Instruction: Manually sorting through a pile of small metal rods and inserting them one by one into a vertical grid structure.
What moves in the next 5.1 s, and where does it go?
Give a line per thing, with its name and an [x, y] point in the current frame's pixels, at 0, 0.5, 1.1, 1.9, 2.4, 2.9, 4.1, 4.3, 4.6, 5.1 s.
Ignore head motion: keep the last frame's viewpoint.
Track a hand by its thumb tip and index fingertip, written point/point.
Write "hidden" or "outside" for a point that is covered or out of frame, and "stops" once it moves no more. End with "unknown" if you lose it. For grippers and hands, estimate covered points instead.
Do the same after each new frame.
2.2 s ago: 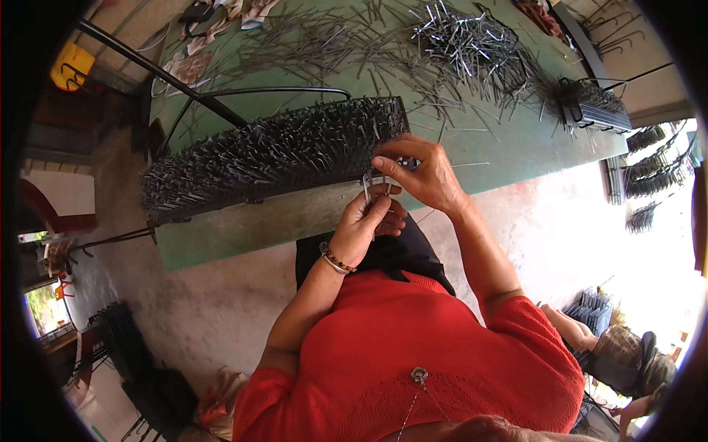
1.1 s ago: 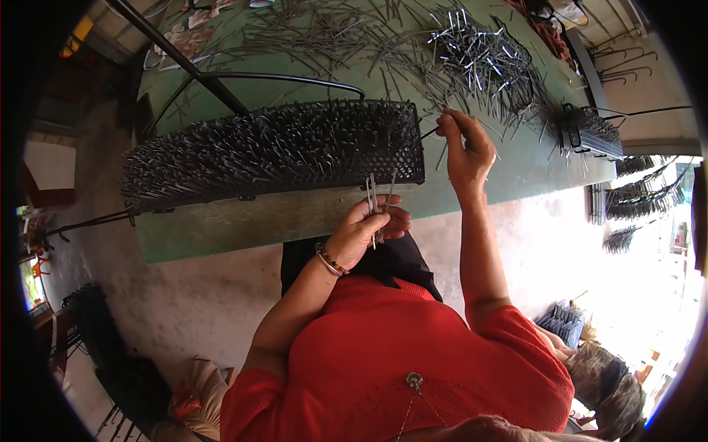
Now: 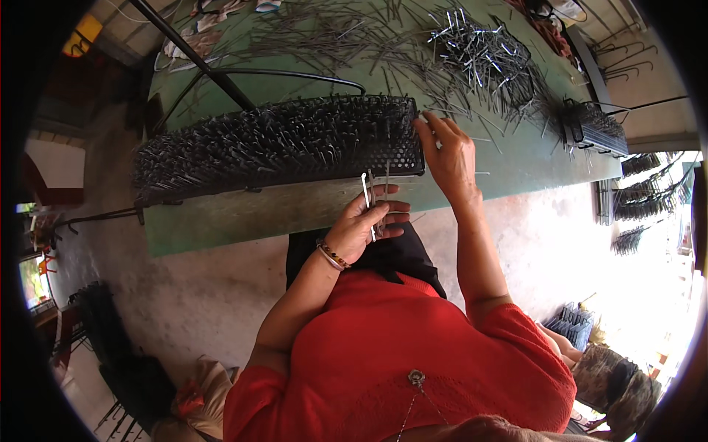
thin metal rod: [387, 185] [395, 182] [383, 116] [370, 122] hidden hidden hidden hidden hidden hidden
thin metal rod: hidden hidden hidden hidden hidden [378, 200] [388, 123] [387, 124] [383, 125] hidden
right hand: [423, 126]/[426, 118] [402, 155]/[402, 142] [387, 118]/[392, 104] [377, 122]/[379, 114] [383, 132]/[387, 121] [381, 175]/[383, 176] [396, 123]/[397, 113] [394, 126]/[396, 114] [393, 131]/[391, 116] [393, 137]/[389, 124]

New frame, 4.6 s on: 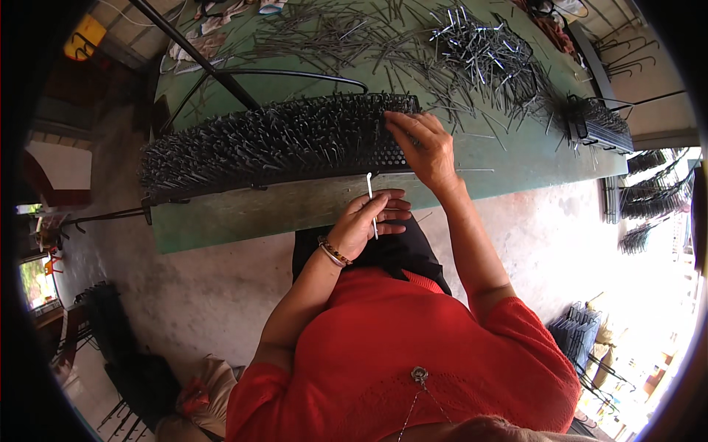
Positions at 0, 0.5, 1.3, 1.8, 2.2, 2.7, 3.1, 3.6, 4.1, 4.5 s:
small bunch of metal rods: [373, 206] [374, 206] [378, 206] [422, 113] [415, 114] hidden hidden hidden hidden hidden
left hand: [384, 194]/[403, 195] [386, 195]/[404, 196] [390, 199]/[406, 194] [392, 196]/[396, 179] [389, 195]/[390, 175] [386, 194]/[388, 177] [387, 195]/[393, 183] [451, 89]/[451, 75] [478, 73]/[466, 35] [467, 62]/[455, 28]
right hand: [396, 128]/[393, 113] [396, 133]/[392, 121] [383, 175]/[382, 164] [431, 110]/[433, 102] [424, 112]/[425, 105] [407, 132]/[407, 124] [461, 110]/[464, 101] [492, 140]/[497, 135] [492, 142]/[493, 140] [493, 142]/[493, 140]

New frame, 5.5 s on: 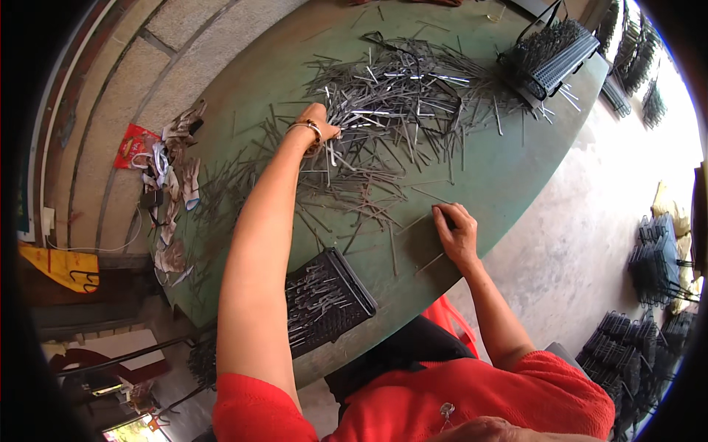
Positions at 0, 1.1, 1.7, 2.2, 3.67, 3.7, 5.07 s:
thick bundle of metal rods: hidden hidden hidden hidden [350, 131] [344, 129] [379, 126]
left hand: [338, 136]/[322, 122] [321, 188]/[308, 164] [327, 182]/[316, 161] [331, 176]/[322, 157] [365, 119]/[355, 127] [363, 114]/[357, 124] [394, 127]/[385, 127]

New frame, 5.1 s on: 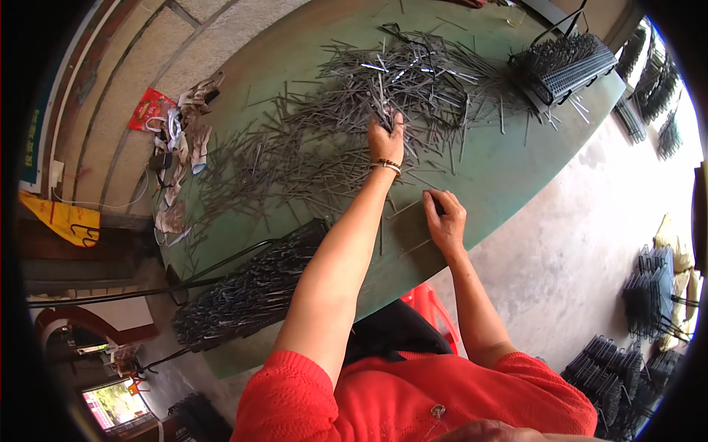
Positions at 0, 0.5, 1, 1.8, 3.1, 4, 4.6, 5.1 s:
thick bundle of metal rods: [383, 110] [386, 120] [382, 106] [404, 211] [395, 236] [366, 218] [377, 237] [351, 311]
left hand: [397, 113]/[389, 112] [393, 113]/[391, 121] [384, 100]/[387, 117] [415, 198]/[414, 204] [408, 230]/[413, 231] [382, 205]/[366, 191] [397, 237]/[393, 229] [360, 295]/[369, 303]
right hand: [428, 196]/[429, 193] [429, 195]/[431, 193] [428, 196]/[430, 194] [435, 134]/[426, 138] [381, 164]/[374, 147] [409, 201]/[384, 202] [399, 221]/[379, 219] [383, 290]/[373, 264]

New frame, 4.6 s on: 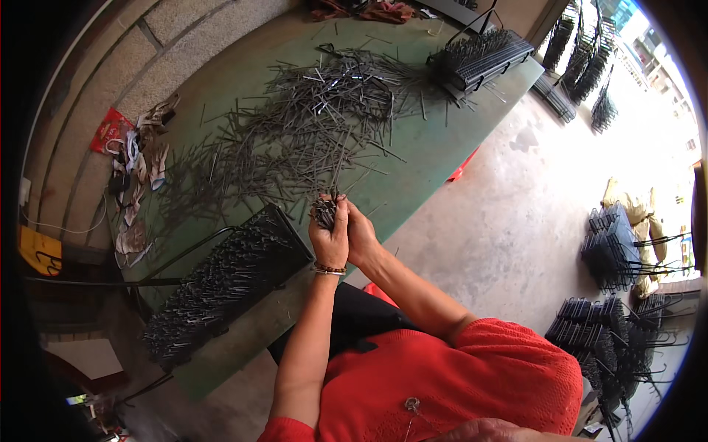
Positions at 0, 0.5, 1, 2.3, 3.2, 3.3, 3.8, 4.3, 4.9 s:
thick bundle of metal rods: [325, 211] [312, 274] [291, 329] [286, 328] [288, 329] [288, 329] stops
thin metal rod: hidden [329, 240] [281, 287] [240, 265] hidden hidden hidden hidden hidden
left hand: [342, 203]/[338, 199] [318, 255]/[327, 262] [295, 319]/[303, 311] [293, 321]/[295, 312] [294, 321]/[295, 314] [293, 321]/[293, 314] [291, 323]/[291, 316] [285, 320]/[284, 311] [284, 316]/[287, 310]
right hand: [343, 197]/[325, 198] [337, 241]/[325, 226] [272, 257]/[270, 227] [250, 264]/[235, 256] [249, 267]/[226, 262] [247, 267]/[227, 261] [247, 265]/[231, 259] [249, 270]/[231, 265] [264, 290]/[272, 287]

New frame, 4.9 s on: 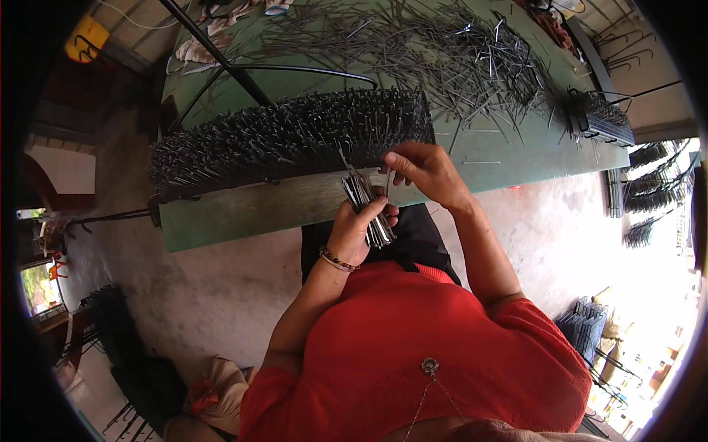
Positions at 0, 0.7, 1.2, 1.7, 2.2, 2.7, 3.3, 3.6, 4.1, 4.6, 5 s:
thick bundle of metal rods: [368, 209] [362, 206] [366, 208] [371, 212] [373, 213] [373, 214] [380, 213] [390, 214] [385, 206] stops
thin metal rod: [387, 183] [416, 126] [405, 110] [403, 116] [397, 122] hidden hidden hidden hidden hidden hidden
thin metal rod: hidden hidden hidden hidden hidden hidden [375, 164] [397, 166] [418, 118] [414, 115] [412, 117]
left hand: [382, 199]/[383, 194] [371, 194]/[377, 189] [377, 200]/[382, 194] [382, 203]/[386, 198] [384, 206]/[389, 200] [385, 207]/[390, 202] [394, 211]/[402, 202] [405, 216]/[412, 208] [397, 203]/[402, 196] stops
right hand: [390, 160]/[389, 162] [424, 107]/[420, 107] [411, 100]/[413, 95] [411, 112]/[412, 102] [402, 121]/[403, 110] [399, 117]/[400, 110] [400, 132]/[401, 124] [402, 140]/[396, 143] [424, 112]/[423, 105] [422, 111]/[424, 102] [419, 118]/[420, 109]

